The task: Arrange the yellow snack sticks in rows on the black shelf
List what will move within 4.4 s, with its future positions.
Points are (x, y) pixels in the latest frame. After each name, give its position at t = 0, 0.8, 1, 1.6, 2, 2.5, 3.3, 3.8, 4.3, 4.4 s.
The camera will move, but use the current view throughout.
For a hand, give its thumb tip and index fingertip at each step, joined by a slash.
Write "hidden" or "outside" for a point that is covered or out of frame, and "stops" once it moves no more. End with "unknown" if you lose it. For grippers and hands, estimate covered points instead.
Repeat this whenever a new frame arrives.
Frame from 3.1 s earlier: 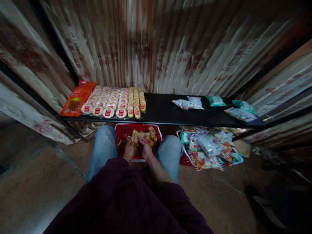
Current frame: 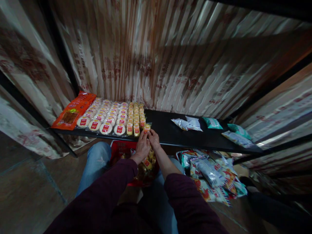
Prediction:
left hand: (147, 140)/(149, 133) (148, 135)/(147, 129) (148, 135)/(147, 129) (148, 135)/(147, 129) (150, 136)/(147, 129) (146, 143)/(148, 136) (137, 138)/(142, 134) (135, 139)/(141, 133) (137, 138)/(140, 129) (137, 137)/(140, 128)
right hand: (147, 131)/(147, 129) (145, 128)/(144, 126) (145, 128)/(144, 124) (144, 128)/(145, 124) (144, 129)/(145, 124) (145, 129)/(146, 125) (144, 130)/(144, 125) (143, 130)/(144, 124) (146, 123)/(147, 121) (146, 122)/(146, 120)

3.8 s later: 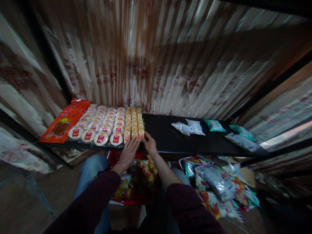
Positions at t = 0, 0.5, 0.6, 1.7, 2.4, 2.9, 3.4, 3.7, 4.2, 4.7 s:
yellow snack stick packet: (141, 135) (142, 134) (141, 132) (141, 131) (147, 140) (147, 139) (150, 139) (149, 137) (143, 134) (142, 135)
left hand: (134, 150)/(140, 142) (136, 148)/(139, 138) (136, 147)/(138, 137) (136, 147)/(138, 136) (133, 178)/(138, 174) (139, 161)/(145, 153) (148, 154)/(151, 143) (149, 154)/(151, 143) (145, 153)/(147, 139) (136, 152)/(137, 140)
right hand: (142, 138)/(143, 131) (144, 131)/(145, 128) (144, 129)/(145, 126) (143, 130)/(146, 127) (147, 156)/(147, 150) (152, 140)/(155, 136) (152, 141)/(154, 136) (151, 141)/(154, 136) (146, 137)/(148, 131) (144, 136)/(146, 131)

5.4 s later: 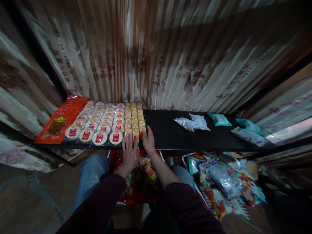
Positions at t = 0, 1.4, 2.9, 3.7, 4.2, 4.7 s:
left hand: (137, 148)/(137, 136) (136, 149)/(139, 138) (136, 146)/(137, 135) (137, 157)/(141, 146) (124, 173)/(125, 168) (126, 180)/(124, 175)
right hand: (146, 131)/(147, 126) (147, 132)/(146, 128) (141, 132)/(145, 127) (149, 140)/(150, 134) (134, 168)/(132, 166) (134, 174)/(131, 172)

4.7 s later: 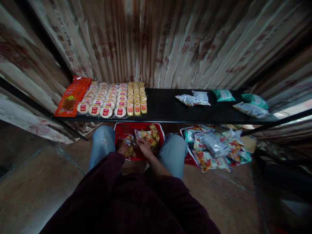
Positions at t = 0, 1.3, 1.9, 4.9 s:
left hand: (131, 147)/(129, 144) (130, 139)/(132, 137) (129, 138)/(131, 139) (133, 141)/(131, 135)

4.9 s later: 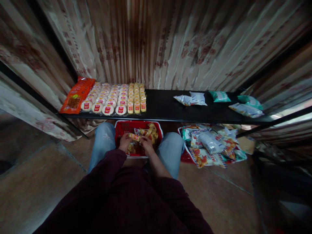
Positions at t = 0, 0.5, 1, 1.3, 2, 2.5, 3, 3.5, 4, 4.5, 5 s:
yellow snack stick packet: (135, 137) (133, 137) (134, 135) (136, 135) (136, 131) (135, 132) (133, 134) (134, 136) (134, 136) (135, 135) (140, 132)

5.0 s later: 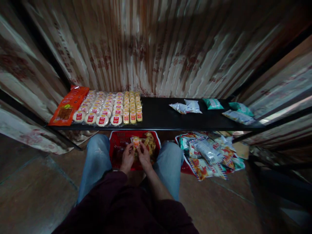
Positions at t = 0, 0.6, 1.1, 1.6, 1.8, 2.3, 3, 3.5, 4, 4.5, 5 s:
yellow snack stick packet: (136, 143) (141, 140) (143, 130) (144, 120) (144, 118) (142, 117) (141, 116) stops
left hand: (136, 150)/(134, 145) (137, 147)/(137, 141) (139, 138)/(140, 131) (140, 129)/(142, 121) (140, 128)/(143, 120) (140, 127)/(142, 119) (139, 129)/(144, 122) (139, 131)/(143, 124) (140, 130)/(143, 122) (140, 131)/(143, 124) (138, 132)/(142, 123)
right hand: (137, 147)/(138, 143) (142, 145)/(143, 140) (145, 134)/(146, 130) (145, 125)/(146, 121) (145, 123)/(146, 118) (144, 122)/(144, 117) (144, 122)/(144, 117) (147, 115)/(146, 112) (145, 110)/(144, 108) (143, 111)/(144, 109) (144, 113)/(145, 111)

